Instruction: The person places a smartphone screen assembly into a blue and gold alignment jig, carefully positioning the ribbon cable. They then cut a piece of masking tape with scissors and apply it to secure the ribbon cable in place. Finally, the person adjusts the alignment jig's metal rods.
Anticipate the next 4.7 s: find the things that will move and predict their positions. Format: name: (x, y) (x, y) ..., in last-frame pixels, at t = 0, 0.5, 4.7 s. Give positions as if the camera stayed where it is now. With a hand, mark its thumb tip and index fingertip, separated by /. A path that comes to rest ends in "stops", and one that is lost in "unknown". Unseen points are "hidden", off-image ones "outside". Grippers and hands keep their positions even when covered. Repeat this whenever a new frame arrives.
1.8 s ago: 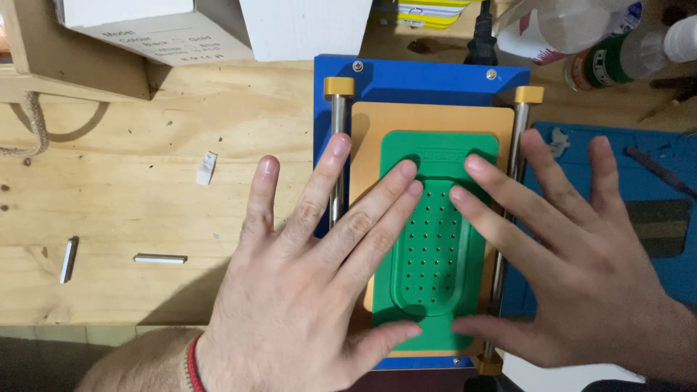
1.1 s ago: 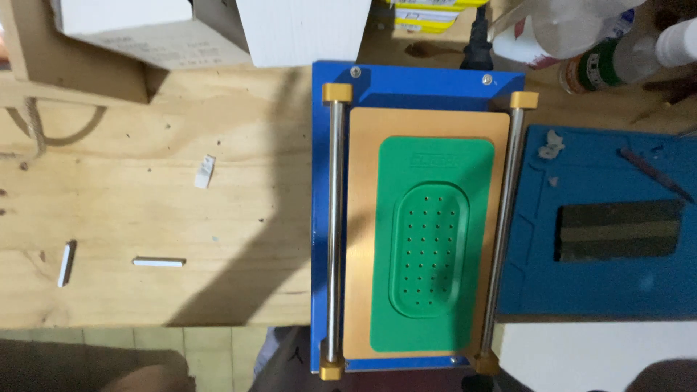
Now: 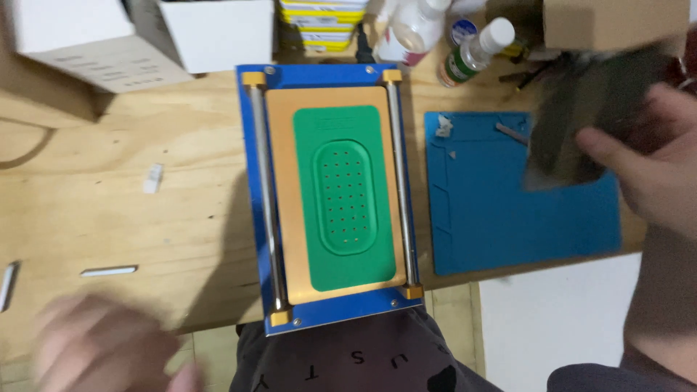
smartphone screen assembly with ribbon cable: (594, 118) (340, 144) (325, 197)
left hand: (199, 358)/(184, 345) (316, 160)/(361, 145) (327, 365)/(349, 273)
right hand: (582, 135)/(589, 99) (392, 120)/(341, 73) (368, 108)/(371, 106)

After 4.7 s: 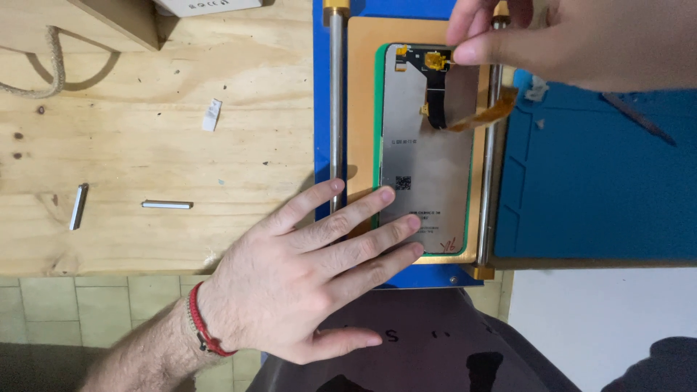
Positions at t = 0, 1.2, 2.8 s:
smartphone screen assembly with ribbon cable: (427, 150) (431, 151) (566, 165)
left hand: (385, 338)/(420, 244) (431, 116)/(386, 7) (389, 218)/(398, 202)
right hand: (462, 51)/(464, 51) (519, 69)/(529, 49) (606, 55)/(581, 25)

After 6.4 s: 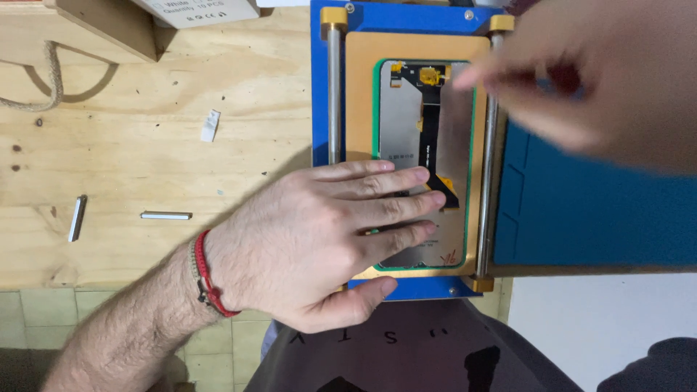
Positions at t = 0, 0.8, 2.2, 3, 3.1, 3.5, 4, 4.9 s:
smartphone screen assembly with ribbon cable: (424, 164) (429, 171) (422, 175) (444, 194) (435, 193) (446, 194) (444, 187) (427, 157)
left hand: (391, 287)/(431, 227) (440, 199)/(449, 131) (397, 157)/(376, 181) (472, 153)/(452, 204) (461, 259)/(411, 279) (463, 113)/(466, 138) (505, 110)/(480, 153) (444, 144)/(449, 100)
right hand: (481, 114)/(454, 111) (482, 157)/(494, 160) (512, 382)/(475, 357) (365, 314)/(380, 310) (358, 305)/(371, 299) (347, 294)/(375, 297) (362, 294)/(369, 301) (476, 257)/(476, 172)

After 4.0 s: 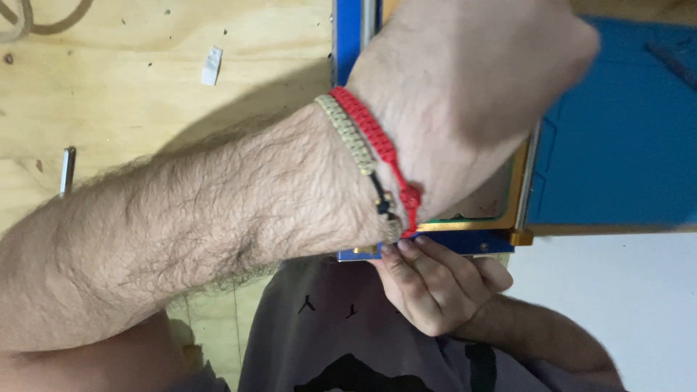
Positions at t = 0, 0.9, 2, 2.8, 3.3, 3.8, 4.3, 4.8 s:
smartphone screen assembly with ribbon cable: (479, 125) (466, 84) (468, 98) (464, 91) (465, 89) (471, 90) (465, 100) (458, 108)
left hand: (563, 25)/(527, 81) (491, 64)/(499, 10) (475, 112)/(463, 63) (466, 120)/(449, 66) (461, 119)/(458, 60) (520, 132)/(452, 73) (476, 129)/(463, 60) (490, 249)/(476, 189)
right hand: (379, 248)/(388, 254) (527, 195)/(518, 106) (507, 167)/(499, 130) (490, 185)/(507, 90) (475, 187)/(514, 49) (487, 157)/(516, 1) (477, 278)/(490, 161) (488, 242)/(461, 159)

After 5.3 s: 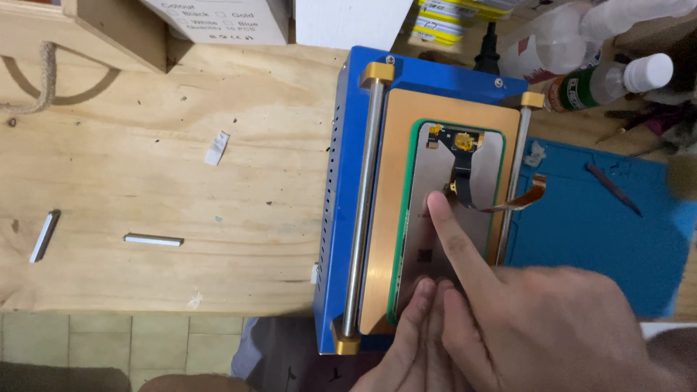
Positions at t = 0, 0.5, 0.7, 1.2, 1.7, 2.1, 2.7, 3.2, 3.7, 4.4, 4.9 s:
smartphone screen assembly with ribbon cable: (450, 225) (455, 214) (457, 213) (453, 234) (447, 235) (447, 232) (456, 235) (455, 225) (453, 221) (451, 223) (458, 231)
right hand: (442, 305)/(434, 204) (439, 258)/(431, 158) (442, 275)/(438, 173) (465, 300)/(449, 208) (473, 286)/(449, 199) (512, 327)/(496, 298) (511, 268)/(458, 236) (488, 374)/(450, 316) (485, 389)/(451, 315) (466, 390)/(454, 285) (602, 254)/(545, 213)

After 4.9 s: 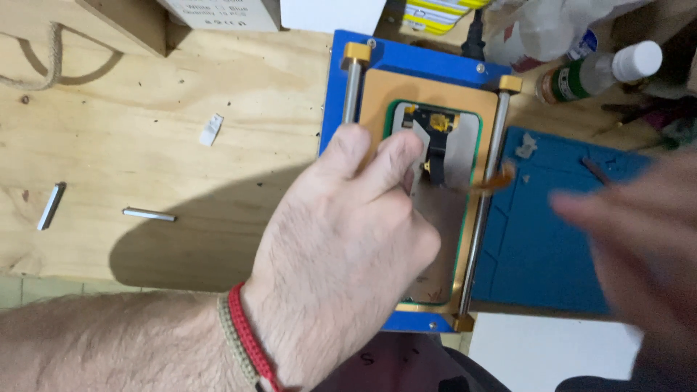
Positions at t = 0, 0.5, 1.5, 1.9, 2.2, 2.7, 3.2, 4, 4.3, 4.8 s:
smartphone screen assembly with ribbon cable: (427, 204) (430, 212) (428, 203) (424, 203) (421, 201) (419, 199) (426, 206) (387, 199) (386, 196) (347, 186)
left hand: (376, 234)/(391, 247) (411, 218)/(408, 212) (381, 234)/(396, 243) (382, 232)/(397, 236) (381, 232)/(394, 238) (381, 222)/(393, 230) (432, 247)/(414, 212) (370, 226)/(457, 207) (385, 259)/(456, 226) unknown
right hand: (565, 226)/(508, 184) (512, 155)/(428, 129) (505, 179)/(457, 132) (499, 241)/(459, 185) (475, 301)/(439, 246) (465, 286)/(425, 253) (531, 202)/(482, 132) (605, 264)/(587, 275) outside outside

